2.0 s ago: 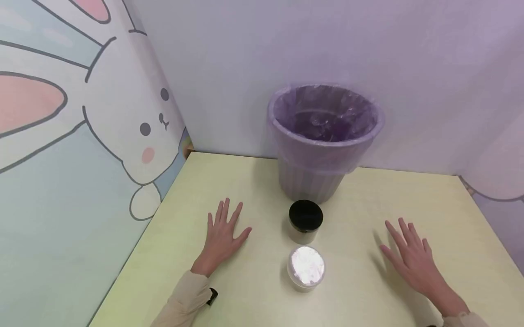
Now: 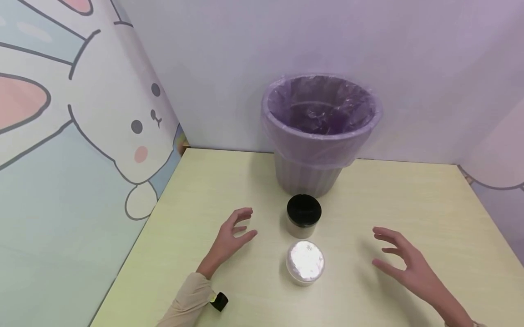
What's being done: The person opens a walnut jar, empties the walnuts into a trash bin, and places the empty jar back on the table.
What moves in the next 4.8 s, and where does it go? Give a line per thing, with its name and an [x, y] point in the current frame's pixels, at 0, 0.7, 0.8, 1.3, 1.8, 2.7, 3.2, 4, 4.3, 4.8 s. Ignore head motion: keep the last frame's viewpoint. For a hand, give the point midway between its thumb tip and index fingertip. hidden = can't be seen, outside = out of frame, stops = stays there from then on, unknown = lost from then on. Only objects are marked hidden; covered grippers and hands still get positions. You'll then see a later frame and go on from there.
clear plastic jar: [305, 266] [305, 266] [305, 266] [305, 266] [305, 266] [307, 265] [313, 262] [318, 261] [318, 259] [316, 255]
clear round lid: [306, 260] [306, 260] [306, 260] [306, 260] [306, 260] [303, 260] [305, 258] [301, 256] [298, 254] [296, 248]
bunch of brown walnuts: hidden hidden hidden hidden hidden [306, 264] [309, 263] [312, 261] [313, 259] [312, 254]
left hand: [253, 223] [263, 231] [264, 232] [269, 235] [279, 236] [291, 243] [304, 257] [307, 262] [307, 257] [305, 249]
right hand: [379, 249] [361, 255] [358, 255] [342, 257] [322, 264] [308, 269] [313, 268] [314, 265] [316, 263] [314, 259]

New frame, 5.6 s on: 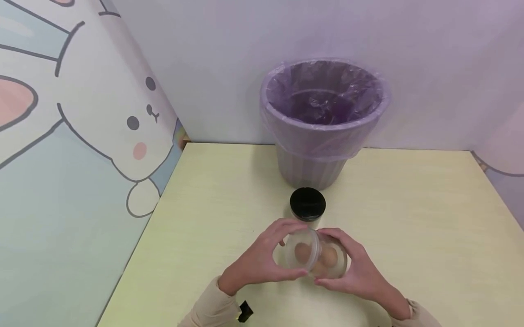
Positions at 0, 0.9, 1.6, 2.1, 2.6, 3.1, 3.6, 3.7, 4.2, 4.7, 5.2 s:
clear round lid: [300, 250] [297, 254] [296, 255] [294, 256] [297, 258] [295, 258] [297, 258] [297, 258] [298, 259] [288, 255] [282, 254]
left hand: [307, 254] [304, 261] [301, 265] [300, 266] [305, 262] [302, 266] [307, 266] [307, 266] [304, 270] [302, 259] [297, 259]

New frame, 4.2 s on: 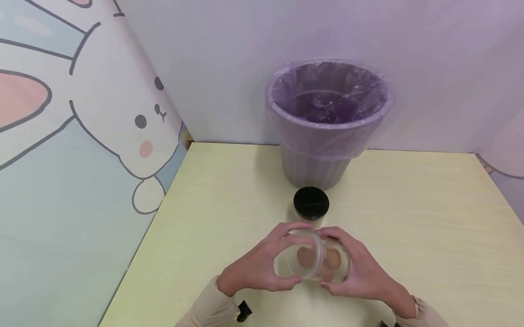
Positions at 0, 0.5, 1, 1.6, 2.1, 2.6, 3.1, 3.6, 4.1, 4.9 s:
clear plastic jar: [325, 257] [328, 255] [329, 255] [331, 253] [336, 252] [340, 249] [344, 247] [352, 244] [357, 240] [371, 224]
clear round lid: [302, 254] [293, 250] [287, 249] [282, 248] [281, 248] [281, 250] [280, 251] [281, 255] stops
bunch of brown walnuts: [320, 260] [323, 256] [324, 256] [326, 254] [333, 253] [336, 249] [340, 246] [348, 243] [352, 239] [366, 224]
left hand: [309, 265] [306, 255] [301, 254] [294, 253] [293, 253] [292, 256] [290, 258] [290, 262] [288, 266] [280, 226]
right hand: [321, 261] [325, 259] [326, 259] [330, 258] [338, 259] [343, 256] [348, 252] [355, 250] [361, 246] [379, 230]

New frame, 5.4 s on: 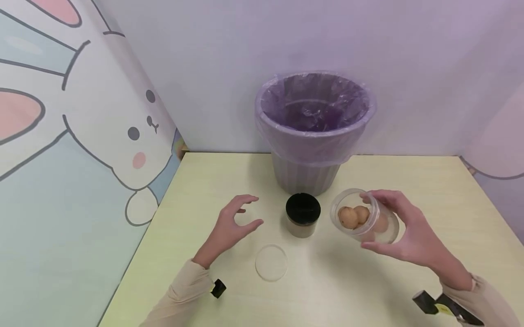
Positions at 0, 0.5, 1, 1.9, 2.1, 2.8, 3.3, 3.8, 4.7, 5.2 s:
clear plastic jar: [364, 218] [368, 208] [373, 196] [384, 179] [390, 172] [400, 151] [405, 139] [410, 121] [402, 96] [395, 93]
bunch of brown walnuts: [359, 218] [362, 208] [367, 197] [378, 181] [383, 173] [392, 154] [396, 143] [403, 127] [398, 102] [392, 100]
left hand: [260, 212] [252, 193] [248, 175] [246, 144] [249, 137] [260, 121] [270, 122] [274, 126] stops
right hand: [372, 223] [376, 213] [382, 202] [398, 184] [402, 176] [412, 156] [416, 142] [423, 122] [408, 96] [400, 90]

